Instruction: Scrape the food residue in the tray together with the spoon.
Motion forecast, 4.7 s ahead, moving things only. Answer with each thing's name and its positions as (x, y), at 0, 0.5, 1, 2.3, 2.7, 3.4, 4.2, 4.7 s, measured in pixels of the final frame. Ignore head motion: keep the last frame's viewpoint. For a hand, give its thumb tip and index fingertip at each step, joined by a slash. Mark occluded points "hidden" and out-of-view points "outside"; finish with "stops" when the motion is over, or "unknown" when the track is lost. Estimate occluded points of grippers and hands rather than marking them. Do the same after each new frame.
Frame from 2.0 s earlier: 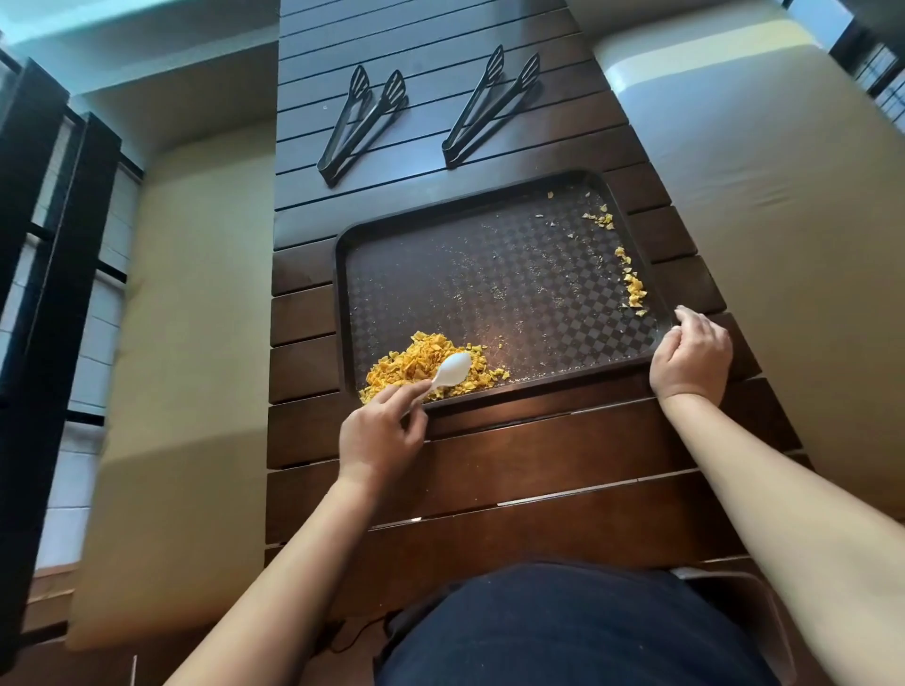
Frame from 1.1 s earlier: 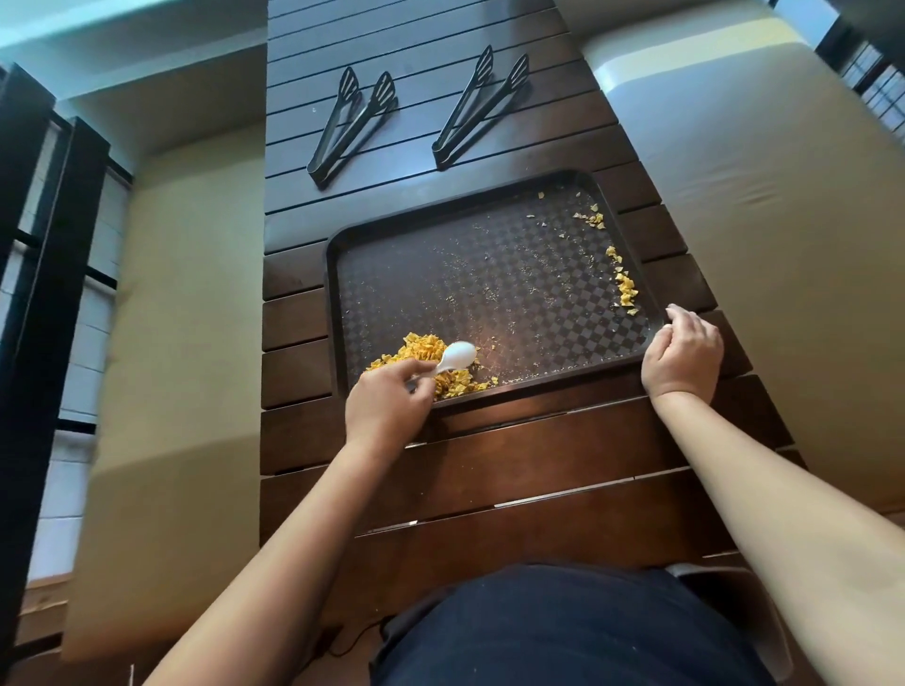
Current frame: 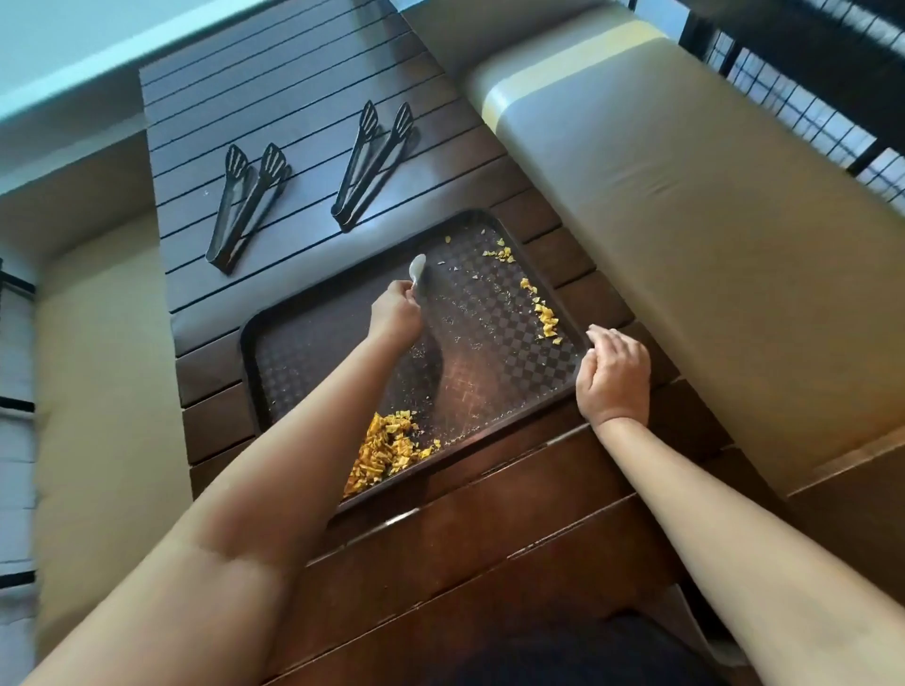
white plastic spoon: (416, 276) (451, 264) (485, 255) (469, 260) (513, 298) (507, 293) (521, 312) (488, 313)
left hand: (410, 289)/(412, 287) (437, 286)/(439, 276) (476, 275)/(478, 269) (457, 279)/(458, 275) (483, 309)/(495, 306) (482, 311)/(493, 310) (501, 330)/(511, 326) (479, 336)/(487, 333)

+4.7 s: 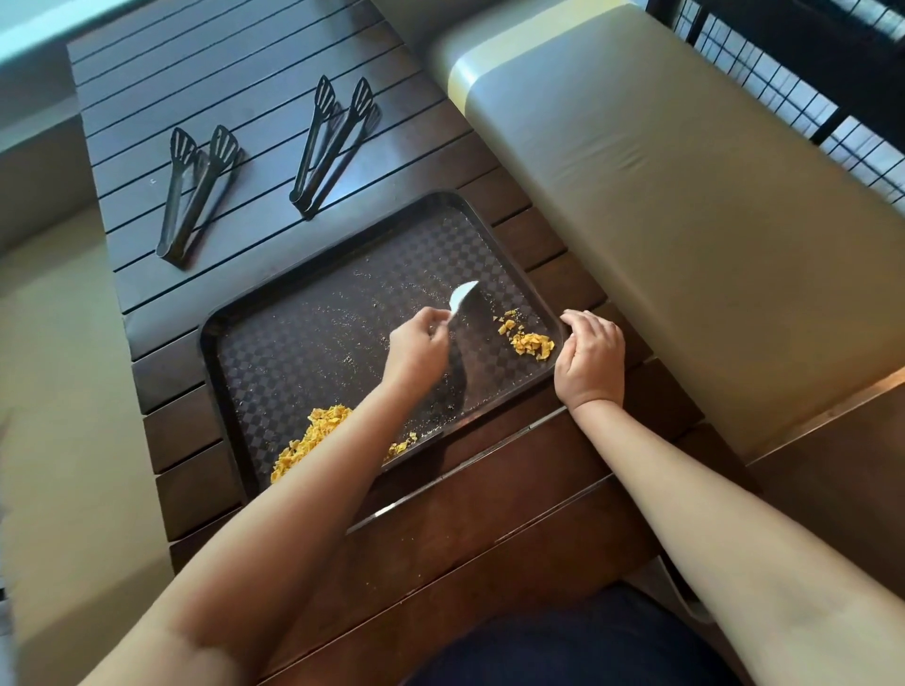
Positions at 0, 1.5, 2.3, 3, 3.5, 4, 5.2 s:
white plastic spoon: (457, 301) (494, 319) (501, 338) (497, 336) (501, 344) (511, 343) (462, 365)
left hand: (449, 326)/(458, 322) (472, 333)/(482, 332) (467, 357)/(488, 355) (465, 341)/(486, 345) (468, 345)/(484, 349) (482, 345)/(496, 350) (433, 356)/(445, 358)

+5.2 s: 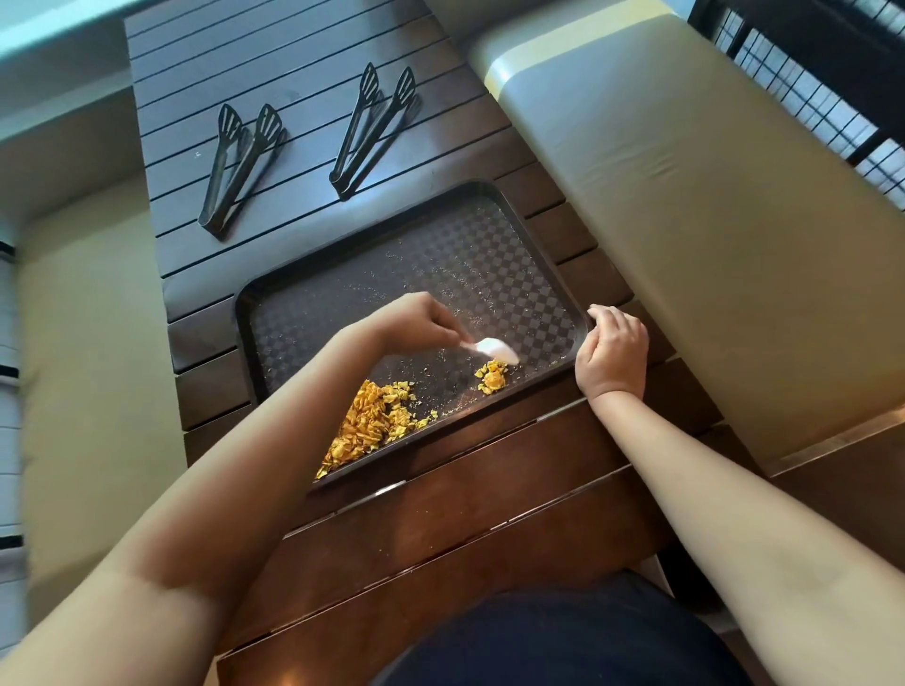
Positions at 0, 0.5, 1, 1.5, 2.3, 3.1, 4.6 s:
white plastic spoon: (488, 348) (461, 369) (532, 348) (474, 375) (462, 369) (370, 316) (416, 395)
left hand: (461, 337)/(472, 340) (430, 365)/(442, 368) (504, 342)/(512, 353) (448, 361)/(453, 370) (434, 372)/(447, 374) (351, 334)/(361, 331) (396, 388)/(402, 391)

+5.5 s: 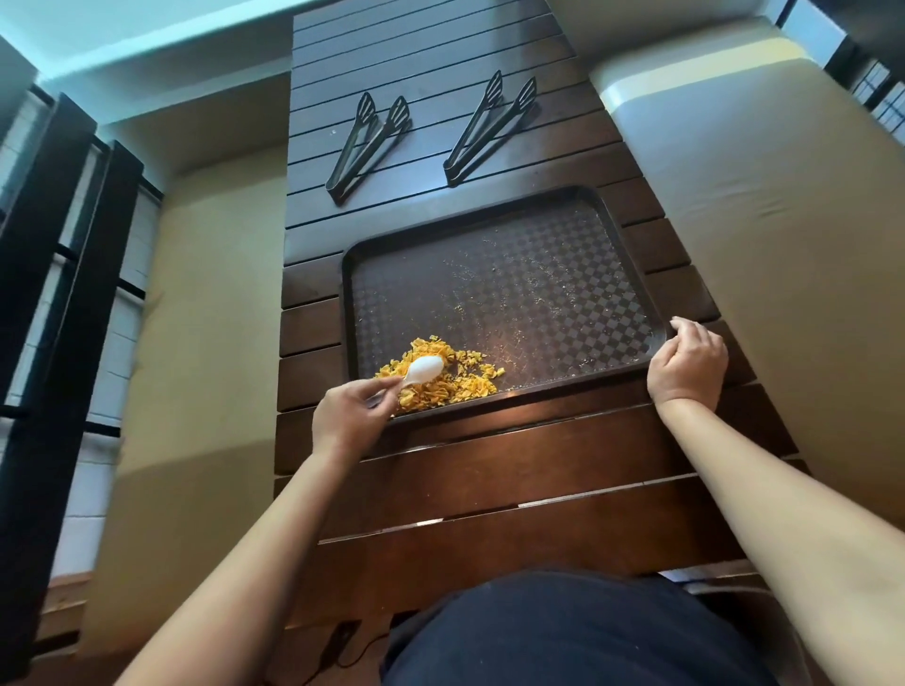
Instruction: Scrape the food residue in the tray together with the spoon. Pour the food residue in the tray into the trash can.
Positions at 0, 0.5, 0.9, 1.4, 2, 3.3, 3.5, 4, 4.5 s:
white plastic spoon: (414, 375) (402, 360) (411, 366) (402, 394) (370, 382) (286, 353) (291, 381) (447, 445) (609, 495)
dark brown plastic tray: (499, 300) (499, 300) (499, 300) (499, 300) (499, 300) (509, 337) (536, 328) (630, 386) (802, 518)
pile of yellow food crumbs: (438, 376) (434, 381) (438, 380) (431, 379) (431, 379) (398, 385) (400, 357) (443, 365) (653, 423)
left hand: (399, 387)/(397, 377) (383, 367)/(385, 364) (385, 366)/(388, 365) (376, 415)/(380, 404) (352, 403)/(353, 397) (290, 384)/(305, 385) (329, 395)/(340, 395) (499, 471)/(514, 460) (679, 584)/(687, 575)
right hand: (676, 342)/(672, 327) (676, 342)/(671, 326) (679, 342)/(673, 325) (674, 339)/(676, 324) (675, 342)/(676, 312) (659, 421)/(641, 421) (678, 452)/(665, 442) (743, 586)/(733, 555) outside

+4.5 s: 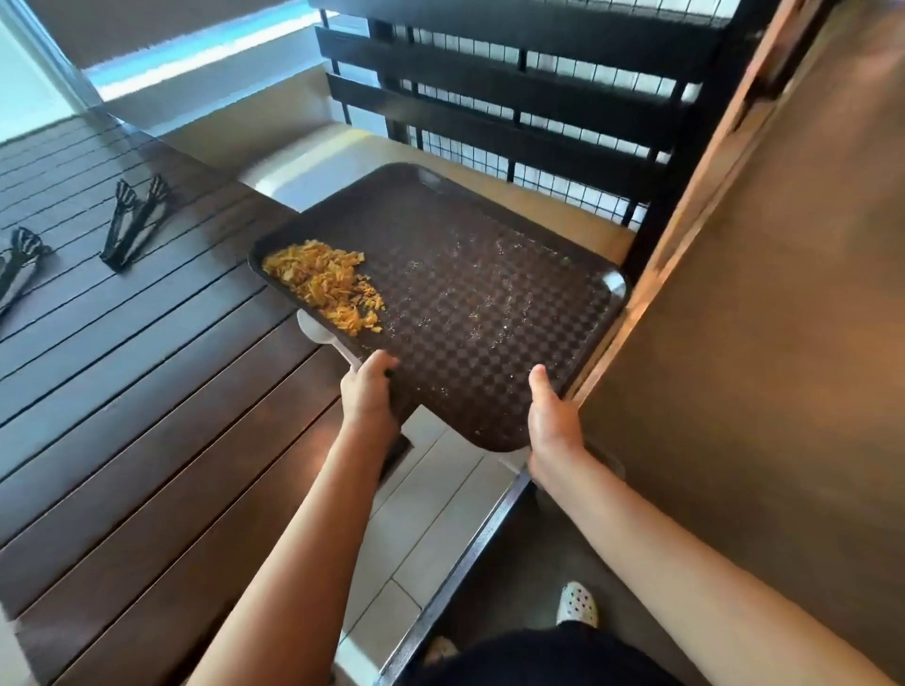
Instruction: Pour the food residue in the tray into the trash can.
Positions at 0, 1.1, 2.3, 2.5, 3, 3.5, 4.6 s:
white plastic spoon: (327, 338) (582, 373) (573, 469) (570, 472) (573, 474) (588, 468) (590, 471)
dark brown plastic tray: (445, 294) (662, 451) (654, 537) stops
pile of yellow food crumbs: (325, 281) (605, 365) (585, 494) stops
left hand: (406, 365)/(404, 354) (587, 422)/(591, 420) (553, 470)/(561, 467) (551, 474)/(559, 471) (557, 472)/(561, 473) (572, 470)/(576, 469) (573, 474)/(579, 471)
right hand: (543, 366)/(550, 379) (755, 453)/(753, 472) (716, 524)/(718, 544) (709, 522)/(712, 539) (706, 523)/(708, 540) (707, 523)/(708, 539) (710, 532)/(710, 549)

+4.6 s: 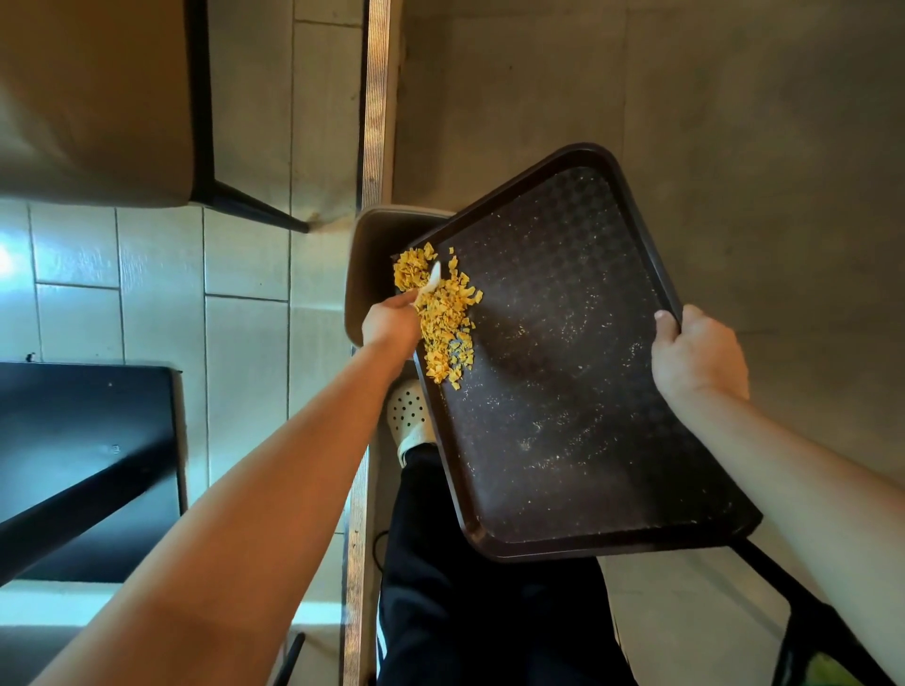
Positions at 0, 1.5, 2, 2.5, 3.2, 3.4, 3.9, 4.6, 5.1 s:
white plastic spoon: (430, 283) (403, 289) (423, 275) (435, 274) (441, 261) (410, 284) (426, 323) (408, 302) (403, 280)
left hand: (402, 313)/(413, 291) (381, 318)/(391, 298) (406, 311)/(413, 291) (415, 309)/(420, 289) (424, 301)/(430, 277) (398, 314)/(402, 294) (398, 351)/(408, 331) (387, 329)/(391, 309) (388, 306)/(388, 287)

